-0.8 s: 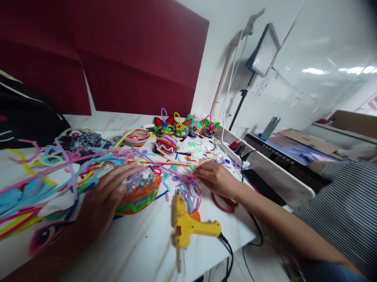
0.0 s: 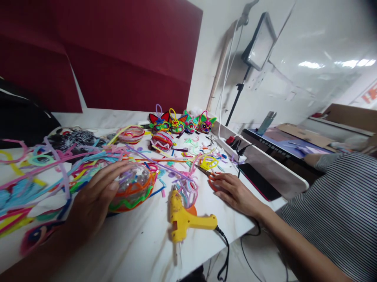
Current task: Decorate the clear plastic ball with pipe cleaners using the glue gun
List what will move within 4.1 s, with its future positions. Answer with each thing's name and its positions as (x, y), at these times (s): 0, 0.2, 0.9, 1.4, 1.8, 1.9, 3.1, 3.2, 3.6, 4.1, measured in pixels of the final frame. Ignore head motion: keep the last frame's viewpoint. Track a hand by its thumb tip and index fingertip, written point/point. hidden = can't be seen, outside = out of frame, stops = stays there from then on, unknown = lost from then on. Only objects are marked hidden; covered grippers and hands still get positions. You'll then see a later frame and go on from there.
right hand: (217, 194)/(210, 184) (218, 184)/(212, 176) (239, 194)/(235, 188) (234, 185)/(229, 183) (218, 159)/(218, 154) (217, 159)/(218, 154) (210, 187)/(203, 178) (211, 187)/(205, 180) (204, 186)/(199, 182) (204, 173)/(199, 172)

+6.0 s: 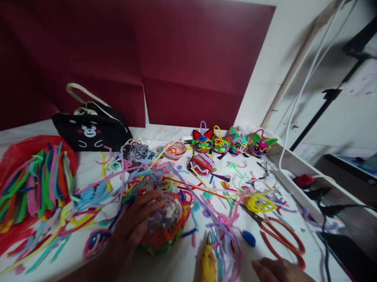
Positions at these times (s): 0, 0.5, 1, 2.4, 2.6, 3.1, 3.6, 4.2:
left hand: (146, 220)/(161, 205) (146, 221)/(162, 204) (147, 216)/(164, 202) (149, 216)/(165, 205) stops

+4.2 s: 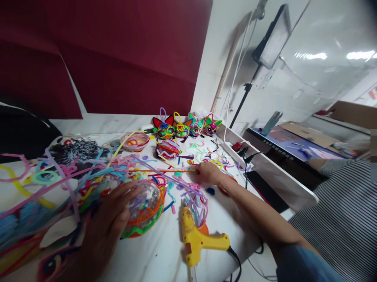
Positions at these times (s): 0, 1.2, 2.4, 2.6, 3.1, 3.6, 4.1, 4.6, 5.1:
yellow hot glue gun: (196, 240) (196, 240) (196, 240) (196, 240) (196, 240) (193, 241) (207, 255) (189, 221) (182, 210)
short teal pipe cleaner piece: hidden (203, 175) (202, 181) (205, 186) stops
clear plastic ball with orange and green pipe cleaners: (141, 208) (141, 209) (141, 207) (142, 206) (141, 208) (140, 211) (139, 211) (138, 213) (137, 213)
right hand: (193, 176)/(193, 171) (207, 184)/(210, 185) (208, 185)/(204, 186) (210, 180)/(205, 180) (214, 258)/(198, 239) (207, 255)/(195, 232) (216, 263)/(202, 246) (189, 238)/(179, 230) (183, 223)/(179, 226)

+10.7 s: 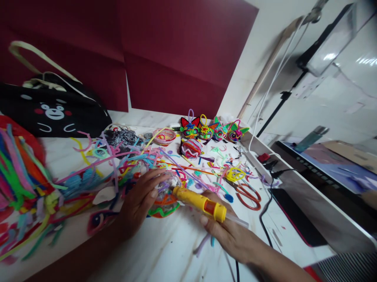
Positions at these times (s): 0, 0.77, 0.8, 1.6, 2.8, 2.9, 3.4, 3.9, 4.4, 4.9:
yellow hot glue gun: (202, 204) (201, 204) (201, 204) (208, 251) (176, 259) stops
left hand: (155, 190)/(168, 178) (154, 190)/(168, 177) (155, 190)/(168, 177) (154, 190)/(169, 177) (155, 190)/(169, 179) (155, 191)/(169, 178) (157, 190)/(164, 171) stops
right hand: (202, 218)/(198, 219) (202, 221)/(197, 219) (202, 221)/(197, 219) (209, 269)/(197, 243) (180, 202)/(169, 189) stops

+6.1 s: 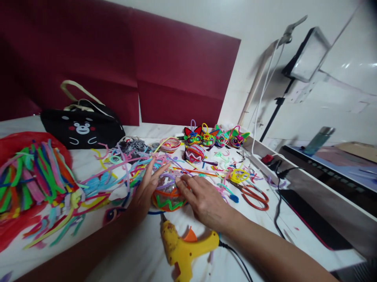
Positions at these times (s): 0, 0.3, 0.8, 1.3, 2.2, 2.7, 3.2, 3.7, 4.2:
left hand: (156, 178)/(152, 158) (157, 177)/(154, 159) (156, 176)/(164, 169) (158, 177)/(162, 176) (159, 183)/(166, 174) (160, 182)/(168, 170) stops

